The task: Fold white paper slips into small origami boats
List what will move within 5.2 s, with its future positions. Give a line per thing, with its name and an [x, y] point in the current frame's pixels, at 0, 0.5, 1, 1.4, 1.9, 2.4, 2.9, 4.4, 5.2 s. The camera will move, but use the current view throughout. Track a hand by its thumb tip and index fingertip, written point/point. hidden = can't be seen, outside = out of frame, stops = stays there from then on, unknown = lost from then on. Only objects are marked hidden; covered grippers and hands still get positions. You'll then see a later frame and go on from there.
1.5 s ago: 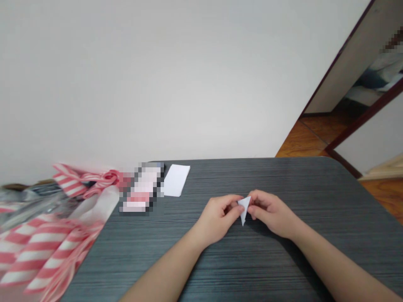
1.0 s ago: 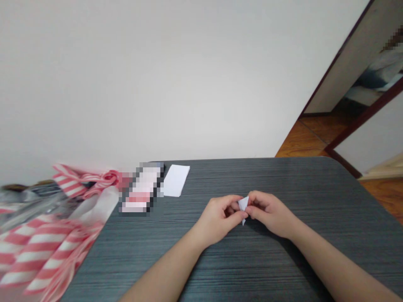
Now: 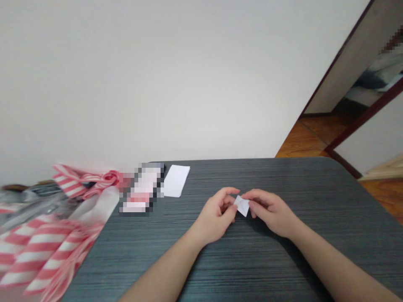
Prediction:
left hand: [238, 207]/[240, 194] [240, 207]/[240, 194] [240, 205]/[239, 195] [240, 206]/[239, 197] [240, 203]/[239, 216] [240, 205]/[239, 220] stops
right hand: [249, 203]/[241, 202] [249, 205]/[244, 205] [245, 208]/[245, 197] [243, 210]/[249, 215] [244, 208]/[247, 217] [244, 208]/[250, 218] [245, 207]/[251, 219] [244, 211]/[247, 220] [245, 214]/[244, 221]

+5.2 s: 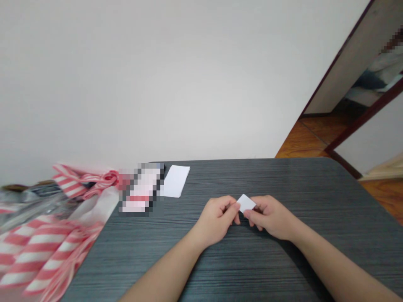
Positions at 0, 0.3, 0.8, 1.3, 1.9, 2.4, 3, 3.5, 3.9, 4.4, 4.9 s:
left hand: [240, 204]/[239, 221] [239, 204]/[238, 220] [238, 202]/[238, 217] [240, 203]/[240, 218] [245, 213]/[246, 214] [241, 206]/[243, 219] [241, 204]/[241, 220] [243, 208]/[244, 221] [242, 206]/[243, 222] [241, 204]/[240, 215] [240, 204]/[239, 220]
right hand: [245, 214]/[244, 222] [245, 213]/[247, 221] [243, 215]/[244, 213] [245, 213]/[243, 211] [248, 204]/[247, 211] [248, 205]/[244, 198] [247, 205]/[253, 220] [248, 203]/[254, 219] [245, 208]/[247, 216] [247, 204]/[253, 216] [246, 206]/[253, 218]

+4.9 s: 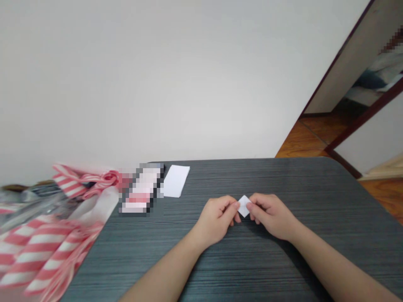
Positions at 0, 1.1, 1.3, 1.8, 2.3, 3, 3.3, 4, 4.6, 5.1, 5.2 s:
left hand: [240, 204]/[239, 220] [241, 208]/[240, 221] [240, 206]/[239, 220] [240, 204]/[238, 219] [237, 201]/[236, 215] [236, 200]/[235, 215] [236, 200]/[235, 213] [235, 199]/[233, 214] [238, 202]/[236, 217] [237, 203]/[238, 206] [235, 201]/[236, 206]

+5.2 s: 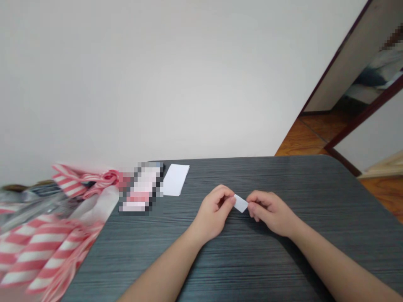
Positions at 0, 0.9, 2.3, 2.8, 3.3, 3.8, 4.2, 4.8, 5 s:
left hand: [234, 198]/[236, 204] [241, 204]/[245, 203] [237, 198]/[239, 202] [238, 198]/[240, 205] [241, 203]/[246, 203] [239, 201]/[242, 211] stops
right hand: [247, 204]/[249, 213] [241, 208]/[246, 205] [250, 203]/[245, 202] [245, 209]/[243, 208] [248, 201]/[248, 207] [245, 202]/[244, 207] [246, 202]/[250, 214] stops

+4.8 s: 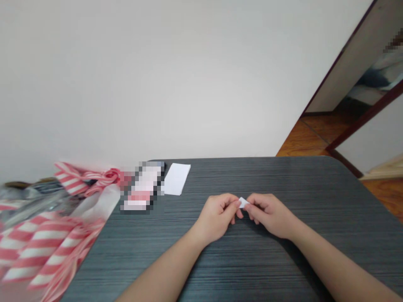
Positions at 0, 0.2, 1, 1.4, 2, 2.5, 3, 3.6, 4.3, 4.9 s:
left hand: [241, 201]/[241, 216] [242, 203]/[242, 215] [242, 203]/[240, 217] [239, 202]/[237, 215] [238, 200]/[236, 214] [236, 198]/[235, 213] [239, 203]/[239, 216] [242, 206]/[239, 221] [243, 205]/[239, 218] [242, 206]/[244, 199]
right hand: [245, 207]/[248, 217] [246, 205]/[250, 217] [246, 204]/[251, 214] [247, 203]/[253, 214] [249, 202]/[253, 212] [249, 201]/[254, 212] [248, 204]/[256, 215] [247, 205]/[253, 215] [245, 207]/[253, 219] [249, 206]/[258, 217]

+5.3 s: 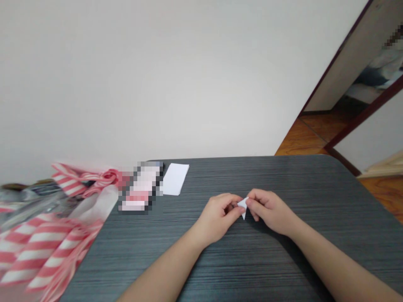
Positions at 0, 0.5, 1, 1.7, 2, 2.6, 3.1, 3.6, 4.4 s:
left hand: [244, 209]/[246, 207] [245, 214]/[246, 213] [245, 213]/[246, 212] [242, 208]/[246, 209] [242, 206]/[245, 209] [238, 202]/[234, 201] [240, 199]/[233, 199] [240, 202]/[234, 200] [240, 204]/[238, 214]
right hand: [246, 202]/[251, 212] [244, 207]/[246, 209] [243, 208]/[246, 207] [245, 204]/[247, 207] [247, 203]/[242, 200] [246, 202]/[238, 202] [247, 203]/[238, 206] [242, 208]/[246, 211] [242, 207]/[246, 214]

